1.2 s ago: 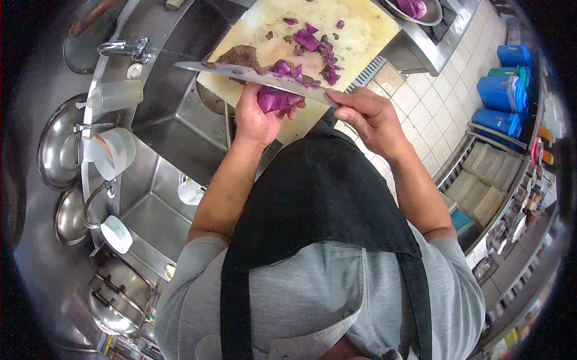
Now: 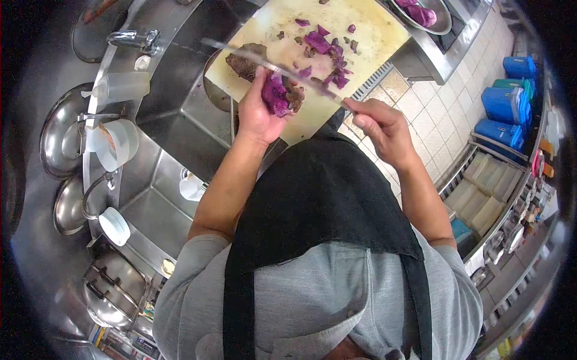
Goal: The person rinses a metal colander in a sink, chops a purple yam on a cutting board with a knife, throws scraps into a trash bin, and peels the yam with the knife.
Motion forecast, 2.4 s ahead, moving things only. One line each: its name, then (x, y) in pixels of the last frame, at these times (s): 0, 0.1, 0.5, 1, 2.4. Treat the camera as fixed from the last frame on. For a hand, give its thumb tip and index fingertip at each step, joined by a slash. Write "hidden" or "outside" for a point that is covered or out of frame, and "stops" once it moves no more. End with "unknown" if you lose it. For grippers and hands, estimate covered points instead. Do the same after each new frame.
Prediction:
large kitchen knife: (290, 75) (280, 97) (269, 103) (307, 63) (267, 103)
partly peeled purple yam: (281, 93) (279, 87) (275, 78) (269, 80) (279, 76)
left hand: (257, 71)/(283, 71) (251, 69)/(275, 68) (248, 66)/(271, 67) (239, 63)/(259, 58) (262, 64)/(271, 65)
right hand: (354, 120)/(349, 106) (348, 131)/(344, 112) (337, 134)/(336, 109) (360, 115)/(359, 100) (339, 131)/(335, 108)

